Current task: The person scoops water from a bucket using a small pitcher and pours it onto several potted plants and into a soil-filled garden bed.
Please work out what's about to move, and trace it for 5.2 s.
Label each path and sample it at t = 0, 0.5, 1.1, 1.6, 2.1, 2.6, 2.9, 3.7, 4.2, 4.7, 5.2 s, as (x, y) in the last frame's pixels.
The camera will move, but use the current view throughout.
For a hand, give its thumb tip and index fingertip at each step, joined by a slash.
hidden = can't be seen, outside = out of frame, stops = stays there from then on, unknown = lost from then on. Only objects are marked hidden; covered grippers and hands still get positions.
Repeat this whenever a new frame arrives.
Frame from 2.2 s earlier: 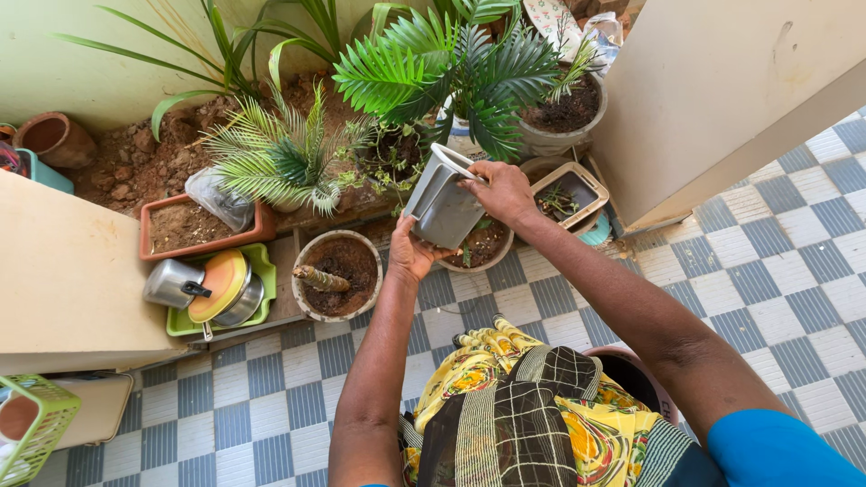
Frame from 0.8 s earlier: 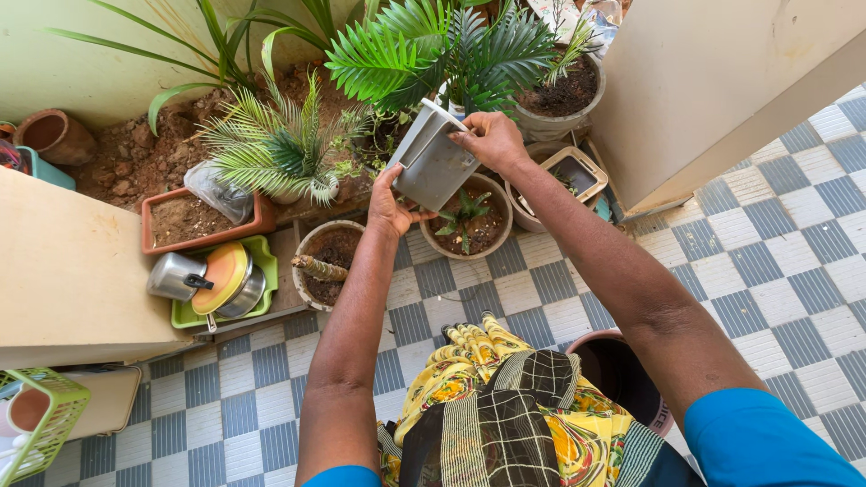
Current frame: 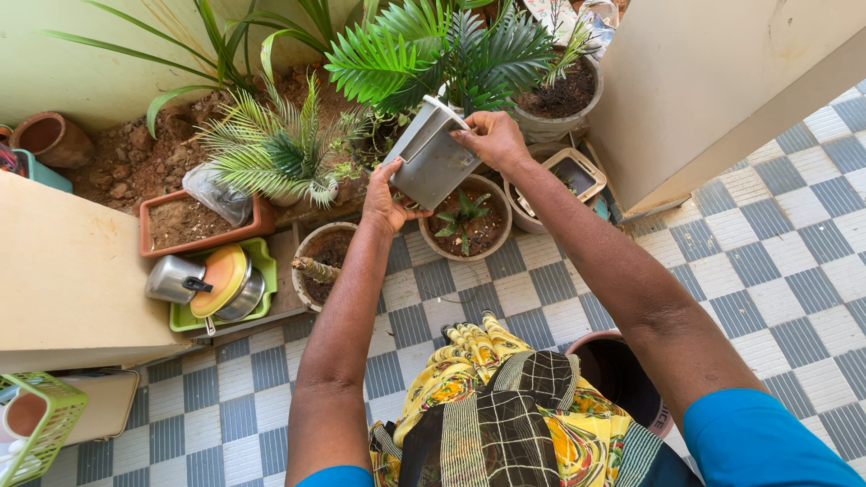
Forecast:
grey plastic pitcher with white rim: (432, 154) (429, 149) (430, 150) (432, 148) (446, 151) (495, 217) (515, 265) (607, 401) (620, 420) (586, 381) (570, 372)
left hand: (399, 160)/(390, 160) (397, 156)/(391, 154) (397, 156)/(391, 155) (397, 155)/(393, 154) (399, 165)/(408, 165) (454, 201)/(461, 204) (497, 257)/(494, 261) (577, 400)/(569, 394) (590, 419)/(581, 406) (564, 382)/(557, 372) (551, 377)/(541, 368)
right hand: (452, 136)/(458, 134) (451, 130)/(457, 129) (453, 131)/(456, 130) (451, 130)/(457, 129) (459, 146)/(465, 136) (498, 224)/(499, 218) (512, 284)/(516, 277) (610, 441)/(609, 429) (621, 455)/(619, 445) (590, 408)/(586, 401) (581, 395)/(574, 386)

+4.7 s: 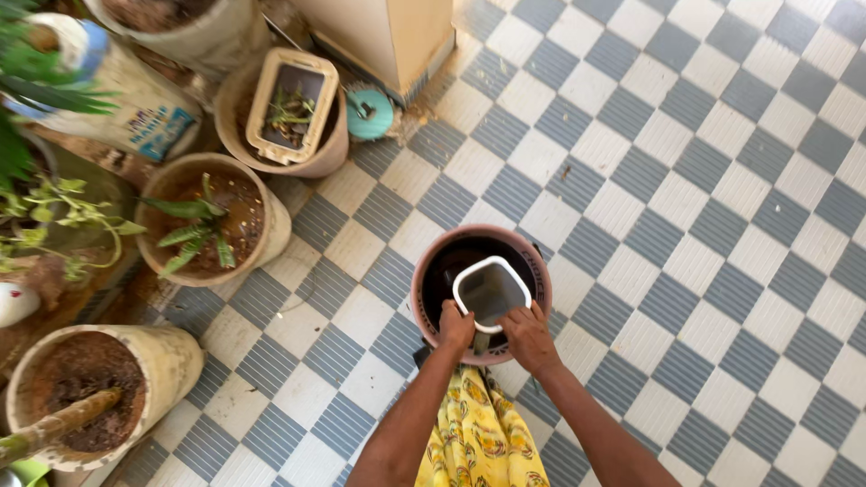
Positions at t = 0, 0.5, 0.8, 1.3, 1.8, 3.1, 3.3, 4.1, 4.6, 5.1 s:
grey plastic pitcher with white rim: (491, 296) (473, 294) (475, 288) (478, 287) (479, 293) (474, 281) (467, 278) (453, 296) (449, 270) (429, 238)
left hand: (472, 312)/(459, 305) (459, 312)/(445, 307) (460, 307)/(449, 300) (463, 303)/(457, 298) (465, 308)/(460, 306) (461, 297)/(457, 305) (457, 297)/(447, 306) (445, 326)/(435, 324) (457, 298)/(452, 295) (433, 265)/(425, 270)
right hand: (509, 329)/(500, 323) (495, 315)/(483, 309) (492, 304)/(481, 301) (489, 295)/(481, 296) (489, 296)/(479, 297) (493, 299)/(482, 298) (488, 303)/(477, 298) (510, 351)/(521, 322) (480, 296)/(482, 310) (453, 269)/(454, 274)

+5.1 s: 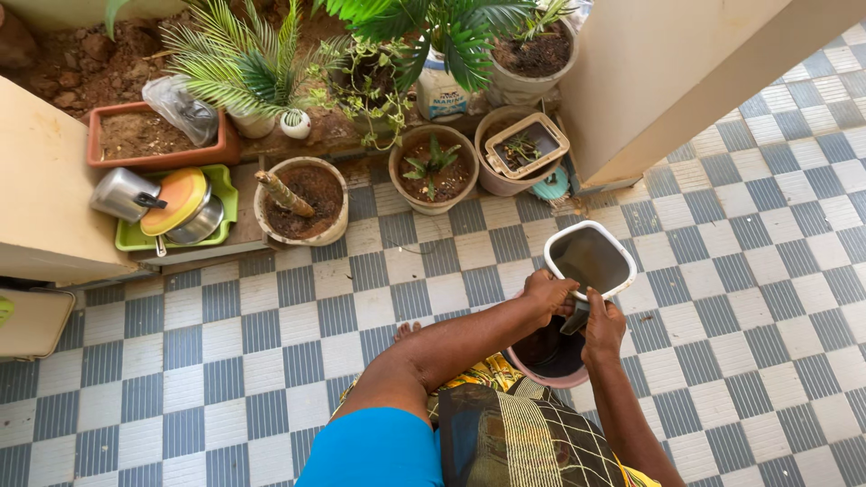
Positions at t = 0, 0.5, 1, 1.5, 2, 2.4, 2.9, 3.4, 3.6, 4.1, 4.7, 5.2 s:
grey plastic pitcher with white rim: (589, 266) (541, 224) (515, 168) (485, 146) (476, 142) (472, 135) (441, 97) (415, 53) (409, 40) (404, 24) (392, 1) outside
left hand: (576, 283)/(565, 283) (522, 227)/(513, 235) (491, 168)/(484, 170) (461, 150)/(454, 152) (450, 147)/(445, 149) (447, 140)/(444, 144) (419, 104)/(418, 107) (396, 62)/(394, 68) (391, 51)/(389, 57) (387, 30)/(386, 38) (376, 10)/(375, 18) outside
right hand: (593, 291)/(586, 296) (545, 249)/(537, 255) (541, 185)/(541, 208) (502, 156)/(525, 154) (493, 155)/(516, 151) (490, 143)/(516, 135) (459, 101)/(482, 96) (429, 51)/(450, 51) (422, 37)/(443, 38) (417, 19)/(440, 24) outside outside

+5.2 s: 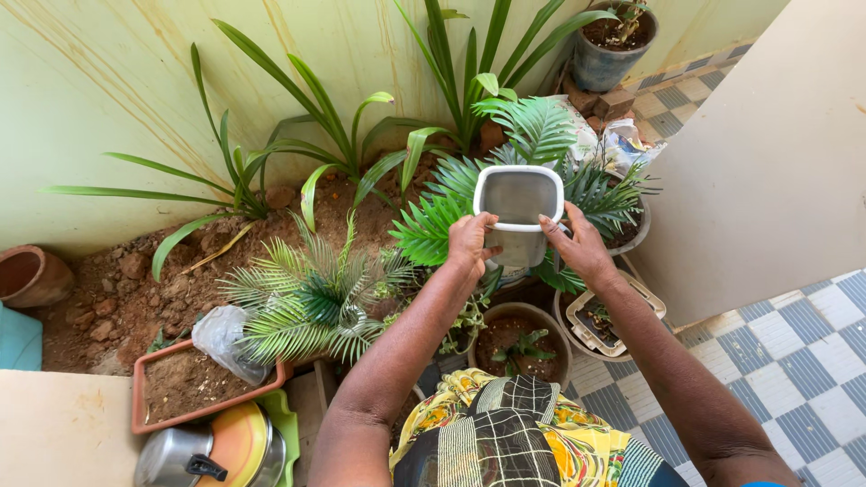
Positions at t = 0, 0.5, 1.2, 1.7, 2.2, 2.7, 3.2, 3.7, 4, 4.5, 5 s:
grey plastic pitcher with white rim: (517, 211) (516, 195) (512, 151) (518, 109) (522, 91) (522, 59) (524, 50) (523, 37) (522, 31) (524, 27) (524, 21)
left hand: (493, 217)/(490, 220) (491, 199)/(488, 204) (491, 152)/(487, 158) (497, 106)/(495, 115) (505, 83)/(508, 93) (502, 53)/(505, 61) (499, 42)/(508, 52) (497, 32)/(502, 44) (494, 29)/(502, 40) (495, 25)/(505, 34) (494, 19)/(504, 31)
right hand: (544, 219)/(552, 206) (534, 207)/(542, 188) (519, 171)/(534, 141) (528, 122)/(549, 107) (539, 81)/(559, 69) (536, 45)/(553, 33) (535, 27)/(551, 14) (530, 13)/outside (524, 4)/outside outside outside

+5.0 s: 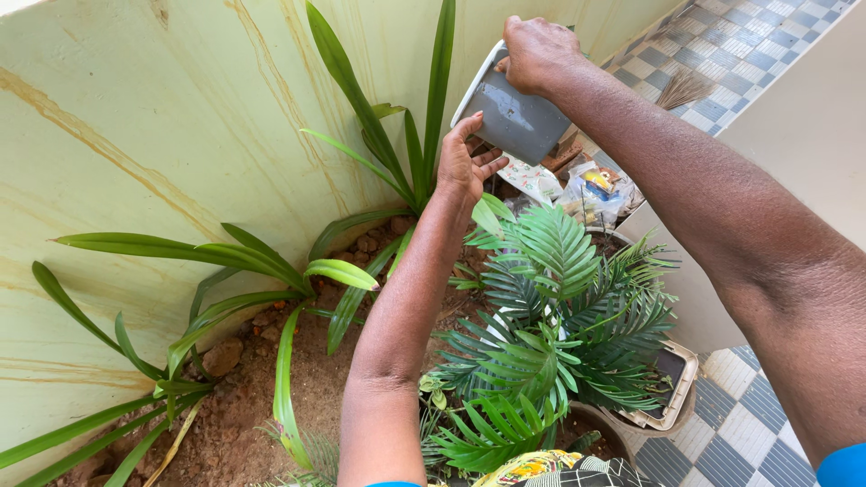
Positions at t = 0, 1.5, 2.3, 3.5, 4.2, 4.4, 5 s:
left hand: (474, 116)/(482, 119) (467, 110)/(475, 116) (470, 109)/(479, 113) (465, 106)/(475, 110) (464, 105)/(472, 108) stops
right hand: (502, 70)/(520, 43) (499, 65)/(515, 31) (505, 65)/(521, 36) (498, 61)/(513, 30) stops

